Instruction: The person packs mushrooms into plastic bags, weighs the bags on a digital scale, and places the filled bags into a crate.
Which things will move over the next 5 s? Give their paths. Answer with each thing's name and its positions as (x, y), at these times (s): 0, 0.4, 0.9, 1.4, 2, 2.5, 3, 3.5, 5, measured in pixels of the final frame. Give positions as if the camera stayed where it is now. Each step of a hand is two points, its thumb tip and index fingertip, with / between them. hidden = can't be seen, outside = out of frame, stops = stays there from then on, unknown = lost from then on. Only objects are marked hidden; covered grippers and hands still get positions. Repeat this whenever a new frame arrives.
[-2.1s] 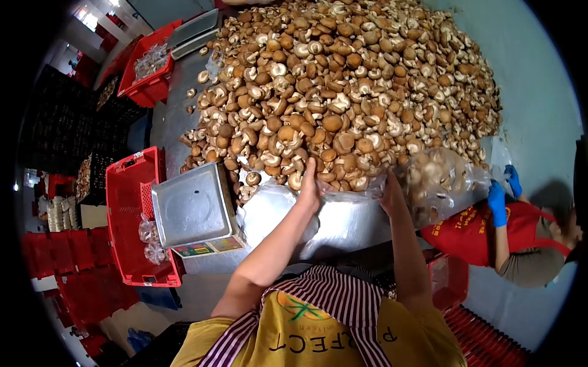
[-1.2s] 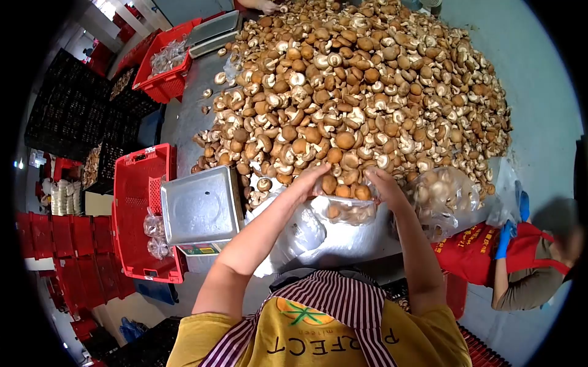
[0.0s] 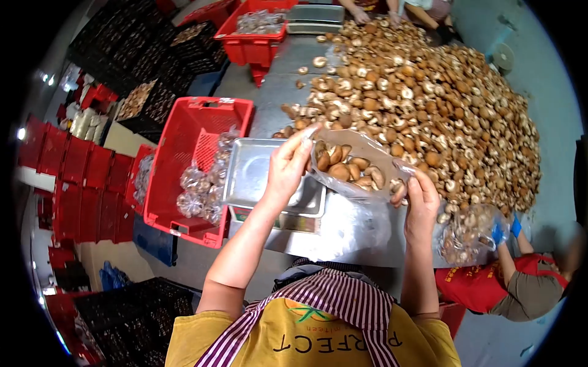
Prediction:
clear plastic bag of mushrooms: (352, 169) (290, 179) (287, 181) (286, 181) (297, 173) (300, 180) (297, 180) (295, 178) (199, 166)
left hand: (310, 141)/(317, 127) (242, 173)/(243, 158) (235, 186)/(238, 177) (223, 182)/(227, 176) (242, 153)/(248, 158) (265, 160)/(269, 159) (267, 147)/(268, 148) (250, 143)/(258, 141) (194, 164)/(194, 158)
right hand: (413, 178)/(403, 167) (326, 166)/(321, 161) (330, 176)/(332, 166) (343, 182)/(351, 173) (303, 159)/(300, 160) (284, 161)/(285, 162) (266, 182)/(270, 184) (283, 159)/(283, 163) (461, 230)/(467, 229)

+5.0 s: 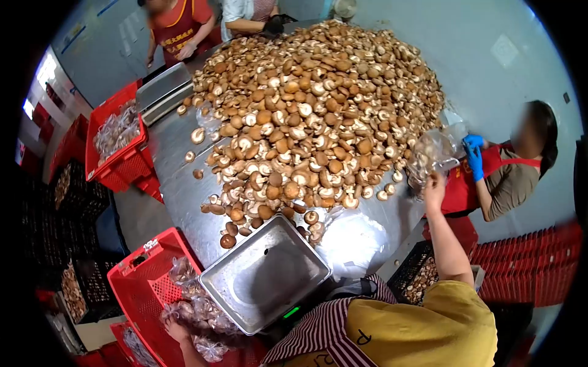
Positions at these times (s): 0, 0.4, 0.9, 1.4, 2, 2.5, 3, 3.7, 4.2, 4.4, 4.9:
clear plastic bag of mushrooms: (430, 158) (427, 161) (433, 158) (281, 270) (274, 300) (275, 279) (275, 277) (276, 287) (275, 281) (277, 278) (286, 298)
left hand: (178, 321)/(172, 315) (195, 336)/(191, 331) (194, 331)/(190, 326) (256, 308)/(221, 294) (250, 324)/(212, 312) (246, 306)/(213, 295) (241, 306)/(220, 295) (254, 316)/(219, 304) (251, 311)/(220, 305) (244, 305)/(238, 303) (290, 311)/(299, 307)
right hand: (429, 177)/(432, 172) (447, 157)/(447, 158) (453, 145)/(450, 138) (340, 249)/(332, 251) (295, 319)/(284, 317) (276, 283)/(245, 283) (270, 282)/(252, 281) (300, 248)/(287, 228) (287, 275)/(274, 259) (303, 253)/(306, 246) (281, 290)/(271, 289)

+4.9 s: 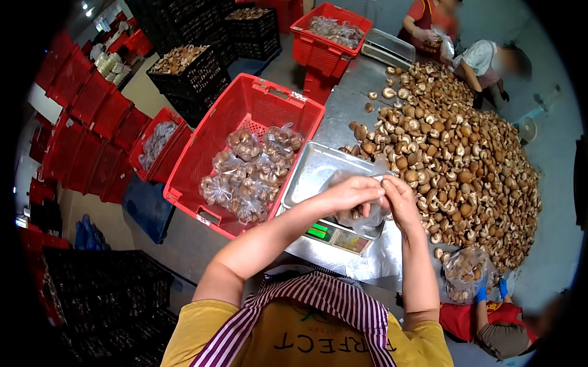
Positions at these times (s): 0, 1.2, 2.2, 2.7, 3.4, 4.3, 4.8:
clear plastic bag of mushrooms: (358, 204) (352, 194) (346, 129) (336, 128) stops
clear plastic bag of mushrooms: (465, 270) (465, 270) (474, 268) (463, 218) (337, 196) (344, 199) (336, 197)
left hand: (382, 192)/(382, 201) (351, 167)/(353, 156) (337, 134)/(339, 132) (392, 213)/(389, 182) (302, 184)/(301, 176) (325, 202)/(330, 198) (295, 203)/(300, 199)
right hand: (384, 182)/(377, 177) (358, 218)/(360, 212) (488, 271)/(491, 271) (493, 217)/(487, 211) (415, 213)/(414, 203) (358, 210)/(353, 201) (355, 197)/(355, 184)

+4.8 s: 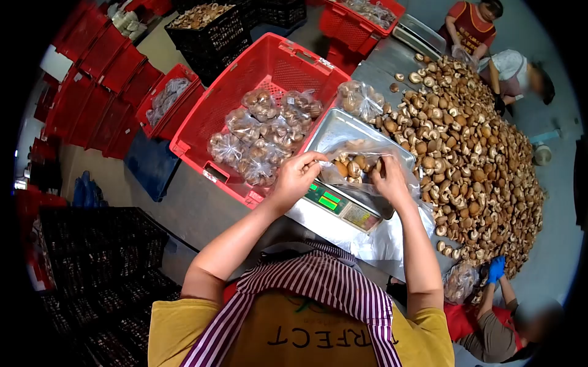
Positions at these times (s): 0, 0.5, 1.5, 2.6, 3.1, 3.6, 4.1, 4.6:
clear plastic bag of mushrooms: (358, 167) (359, 168) (361, 169) (366, 165) (367, 169) (379, 164) (350, 167) (356, 169)
brown mushroom: hidden hidden hidden (378, 171) (459, 176) hidden hidden hidden
left hand: (317, 166)/(323, 162) (319, 170)/(326, 166) (334, 178)/(336, 172) (330, 198)/(329, 194) (352, 208)/(350, 192) (359, 162)/(350, 166) (394, 177)/(392, 186) (351, 139)/(346, 140)
right hand: (377, 171)/(378, 157) (364, 175)/(368, 160) (387, 183)/(390, 171) (374, 179)/(374, 177) (463, 187)/(452, 178) (427, 169)/(421, 170) (399, 162)/(388, 153) (361, 201)/(364, 200)

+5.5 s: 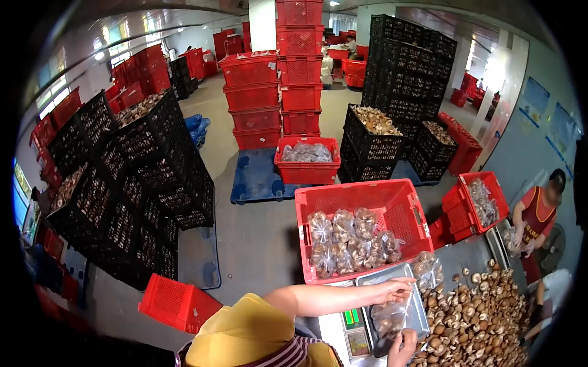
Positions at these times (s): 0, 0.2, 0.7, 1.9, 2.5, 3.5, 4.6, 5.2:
clear plastic bag of mushrooms: (390, 317) (390, 316) (381, 320) (388, 264) (380, 219) (394, 244) hidden hidden
left hand: (412, 287)/(416, 281) (407, 298)/(416, 284) (393, 306)/(395, 304) (381, 231)/(385, 230) (364, 222)/(365, 215) (369, 223)/(377, 213) (370, 356)/(380, 357) outside
right hand: (396, 334)/(396, 331) (388, 329)/(393, 326) (395, 311)/(396, 308) (408, 249)/(404, 249) (391, 210)/(390, 211) (400, 278)/(402, 276) unknown

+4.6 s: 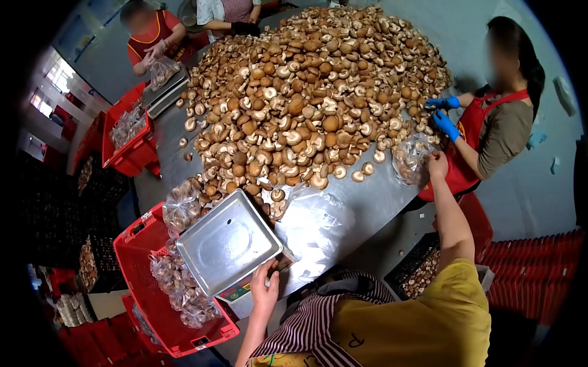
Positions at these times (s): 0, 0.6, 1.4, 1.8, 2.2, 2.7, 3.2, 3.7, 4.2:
clear plastic bag of mushrooms: (413, 159) (415, 157) (218, 266) (197, 287) (204, 296) (221, 281) (211, 280) (207, 283) (214, 278)
left hand: (274, 274)/(272, 261) (300, 279)/(299, 268) (236, 249)/(215, 238) (215, 275)/(210, 267) (192, 257)/(188, 249) (215, 236)/(215, 229) (228, 247)/(214, 242) (202, 266)/(204, 264) (209, 259)/(211, 256)
right hand: (431, 154)/(433, 154) (439, 137)/(438, 138) (283, 198)/(272, 197) (257, 221)/(250, 221) (234, 241)/(226, 237) (239, 253)/(220, 243) (236, 229)/(224, 224) (237, 245)/(226, 230) (225, 251)/(214, 233)

